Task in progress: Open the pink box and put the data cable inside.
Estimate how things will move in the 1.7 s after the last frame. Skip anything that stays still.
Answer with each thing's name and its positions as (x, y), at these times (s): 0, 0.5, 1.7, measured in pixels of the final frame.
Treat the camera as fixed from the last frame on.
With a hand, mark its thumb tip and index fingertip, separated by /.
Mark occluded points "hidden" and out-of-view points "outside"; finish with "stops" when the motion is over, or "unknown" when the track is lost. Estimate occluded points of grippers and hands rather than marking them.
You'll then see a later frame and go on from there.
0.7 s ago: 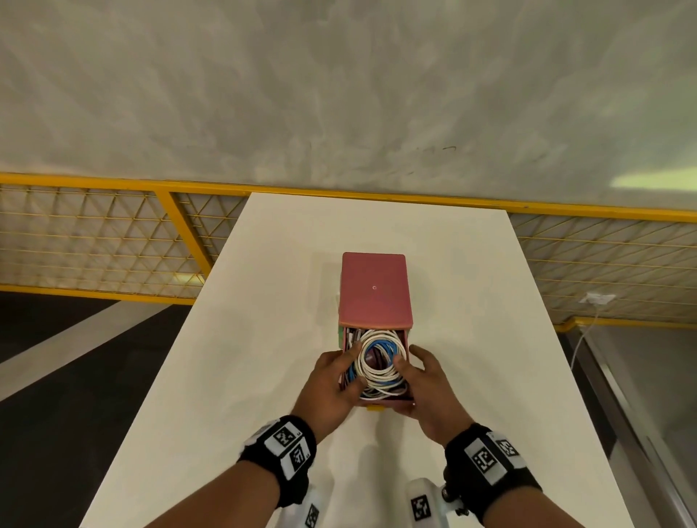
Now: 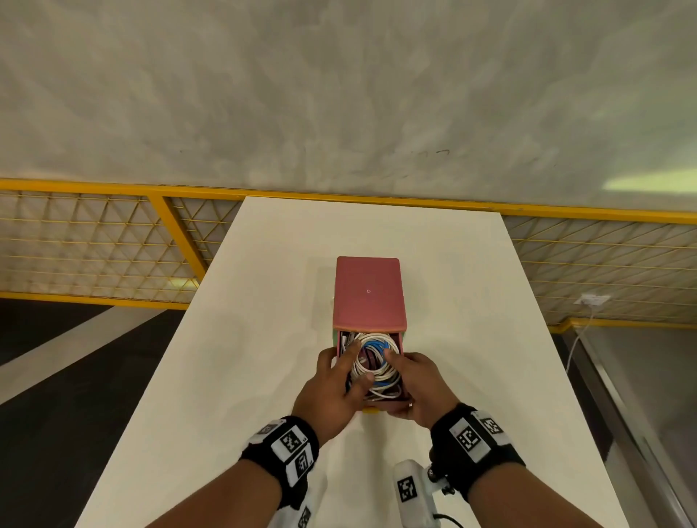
pink box drawer: (371, 373) (371, 370) (370, 356)
left hand: (370, 374)/(357, 337) (366, 365)/(356, 331) (359, 384)/(350, 316)
right hand: (387, 351)/(380, 361) (388, 328)/(382, 351) (385, 389)/(392, 317)

